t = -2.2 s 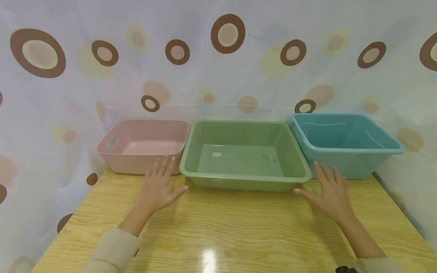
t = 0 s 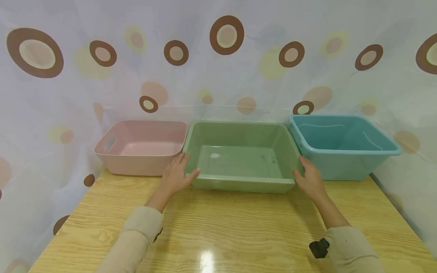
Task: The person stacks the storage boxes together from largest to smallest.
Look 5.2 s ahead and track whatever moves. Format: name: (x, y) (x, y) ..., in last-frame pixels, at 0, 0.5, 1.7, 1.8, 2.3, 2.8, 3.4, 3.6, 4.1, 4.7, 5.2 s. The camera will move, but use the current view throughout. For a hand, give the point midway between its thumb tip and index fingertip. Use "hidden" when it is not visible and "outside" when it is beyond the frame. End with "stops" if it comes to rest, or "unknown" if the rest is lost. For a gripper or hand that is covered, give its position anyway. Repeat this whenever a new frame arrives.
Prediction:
left hand: (200, 160) (199, 161) (198, 163) (198, 164) (198, 165) stops

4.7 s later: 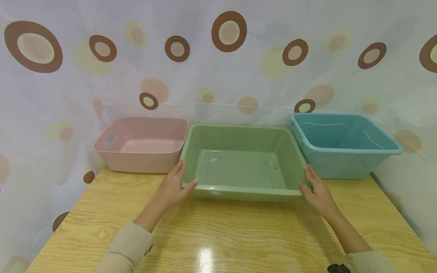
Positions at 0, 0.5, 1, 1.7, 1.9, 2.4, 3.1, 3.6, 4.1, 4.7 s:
green plastic tub: (243, 163) (243, 164) (243, 164) (243, 163) (243, 165) (243, 167) (243, 168) (243, 171) (243, 172) (243, 174)
left hand: (197, 169) (195, 161) (194, 157) (193, 159) (193, 160) (192, 161) (191, 162) (190, 164) (189, 166) (189, 168)
right hand: (305, 173) (305, 165) stops

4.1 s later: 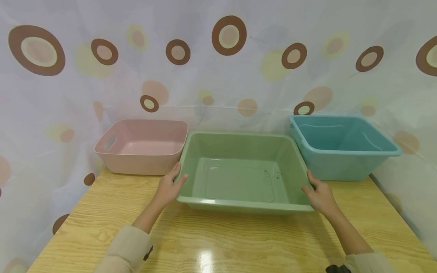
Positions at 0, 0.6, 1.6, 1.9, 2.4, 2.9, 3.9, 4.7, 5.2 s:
green plastic tub: (243, 174) (243, 176) (243, 180) (243, 181) (243, 182) (245, 184) stops
left hand: (190, 167) (189, 170) (188, 175) (187, 176) (187, 178) (187, 180) (187, 182) stops
right hand: (307, 175) (308, 178) (310, 183) (311, 185) (311, 186) (314, 189) stops

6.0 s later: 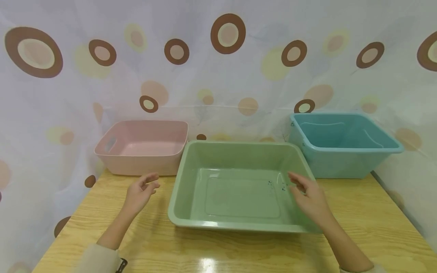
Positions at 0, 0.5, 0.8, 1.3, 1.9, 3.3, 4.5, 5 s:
left hand: (165, 176) (142, 162) (136, 159) (126, 152) (123, 151) (122, 153) (121, 160) (120, 162)
right hand: (291, 176) (258, 169) (243, 163) (218, 157) (197, 156) (185, 161) (181, 163) (178, 164)

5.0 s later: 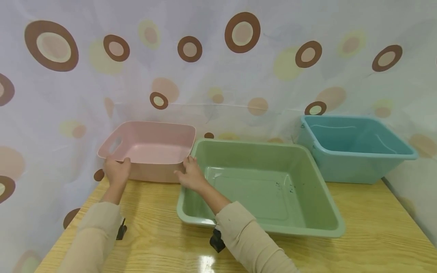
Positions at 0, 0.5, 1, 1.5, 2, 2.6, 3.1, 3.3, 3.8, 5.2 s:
pink plastic bin with handle slots: (148, 152) (147, 153) (147, 155) (145, 157) (144, 160) (142, 161) (141, 163) (141, 164) (140, 166) (138, 169)
left hand: (130, 158) (130, 161) (128, 163) (124, 165) (123, 168) (123, 171) (121, 173) (120, 174) (120, 177) (115, 174)
right hand: (187, 162) (187, 164) (187, 166) (186, 170) (185, 172) (185, 174) (184, 177) (184, 177) (183, 180) (182, 184)

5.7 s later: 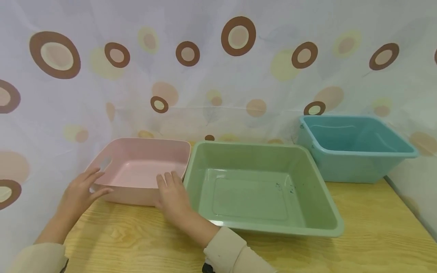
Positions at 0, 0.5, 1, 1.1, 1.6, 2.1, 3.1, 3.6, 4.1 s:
pink plastic bin with handle slots: (139, 171) (139, 171) (138, 172) (138, 172) (138, 171) (136, 171) (131, 155) (130, 145) (146, 141)
left hand: (119, 180) (119, 188) (115, 186) (115, 186) (114, 187) (112, 187) (102, 175) (100, 164) (118, 161)
right hand: (164, 186) (165, 190) (173, 191) (173, 192) (174, 191) (175, 186) (173, 170) (176, 161) (197, 156)

